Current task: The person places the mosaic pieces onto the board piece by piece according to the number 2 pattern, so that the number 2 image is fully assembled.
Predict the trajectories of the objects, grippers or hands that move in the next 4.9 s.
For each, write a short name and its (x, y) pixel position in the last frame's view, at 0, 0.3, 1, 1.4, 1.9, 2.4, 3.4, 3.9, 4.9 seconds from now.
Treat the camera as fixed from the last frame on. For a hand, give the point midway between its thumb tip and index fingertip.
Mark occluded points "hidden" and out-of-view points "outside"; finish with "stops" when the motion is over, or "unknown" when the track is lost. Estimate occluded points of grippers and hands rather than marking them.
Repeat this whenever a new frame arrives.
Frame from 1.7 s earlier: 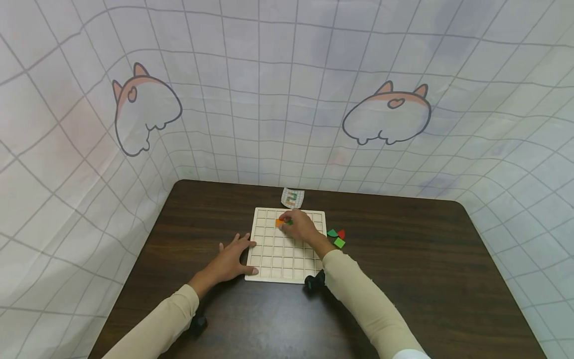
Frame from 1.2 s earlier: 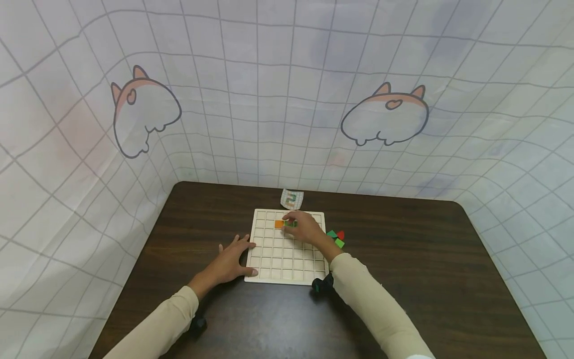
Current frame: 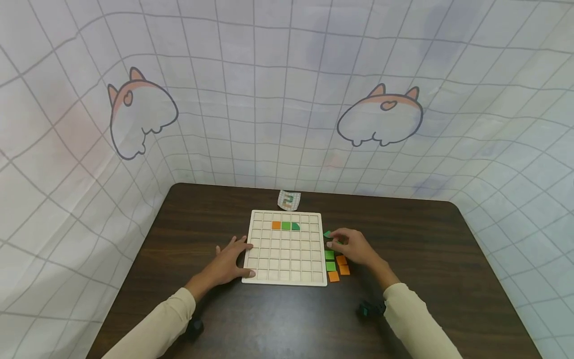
light green square tile: (336, 244) (336, 244) (336, 242) (336, 241) (335, 242) (336, 242) (337, 239) (326, 237) (299, 235)
right hand: (325, 239) (333, 242) (335, 240) (333, 239) (333, 240) (333, 240) (334, 238) (324, 236) (297, 234)

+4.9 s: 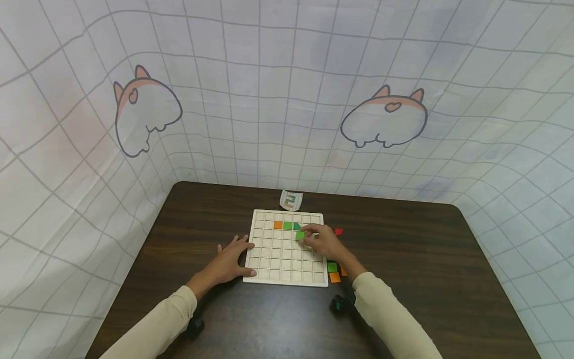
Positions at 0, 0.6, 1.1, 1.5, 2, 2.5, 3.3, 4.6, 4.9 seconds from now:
right hand: (298, 234) (296, 232) (295, 232) (296, 233) (295, 233) (307, 229) (327, 233) stops

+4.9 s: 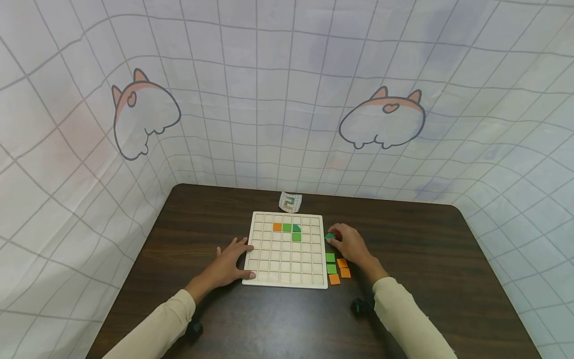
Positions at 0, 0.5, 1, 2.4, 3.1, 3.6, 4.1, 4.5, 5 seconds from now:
dark green quarter-circle tile: (330, 236) (329, 237) (325, 238) (299, 245) stops
right hand: (325, 234) (324, 235) (322, 236) (297, 242) (295, 242) (294, 243) (294, 244) (295, 243) (313, 237)

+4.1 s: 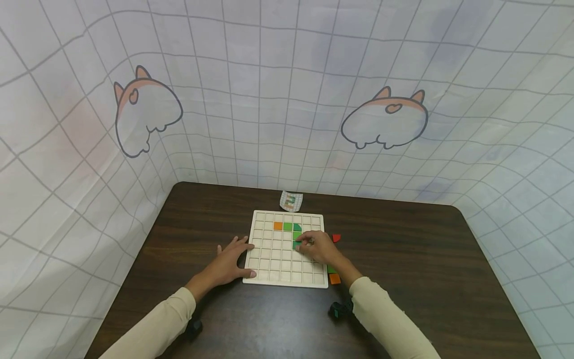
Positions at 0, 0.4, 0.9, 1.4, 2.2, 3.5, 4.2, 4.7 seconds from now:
light green square tile: (331, 257) (331, 257) (331, 257) (331, 257) (331, 255) (331, 254) (331, 247) (326, 246)
right hand: (295, 243) (295, 241) (314, 236) (326, 248) (329, 252) (327, 250) (328, 244) (323, 244)

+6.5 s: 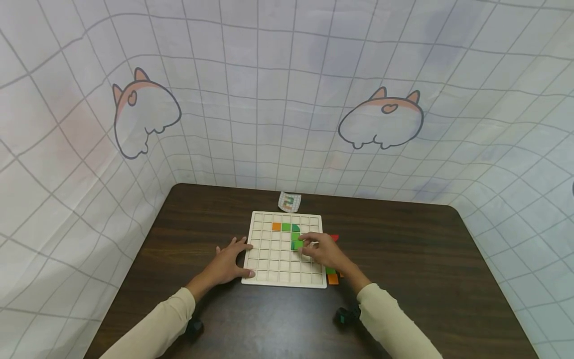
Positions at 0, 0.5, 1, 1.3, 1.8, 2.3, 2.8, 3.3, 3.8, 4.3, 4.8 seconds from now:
light green square tile: (299, 244) (293, 245) (289, 244) stops
right hand: (297, 243) (291, 243) (286, 242) (284, 242) (284, 242) (283, 242) (283, 243) (283, 243) (294, 240) (318, 238) (328, 237)

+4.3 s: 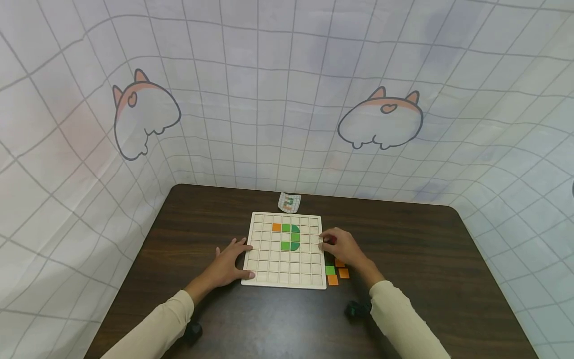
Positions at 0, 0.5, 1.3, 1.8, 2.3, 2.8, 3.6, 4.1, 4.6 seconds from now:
right hand: (317, 239) (328, 238) (329, 237) (329, 237) (329, 237) (328, 234) (327, 235) stops

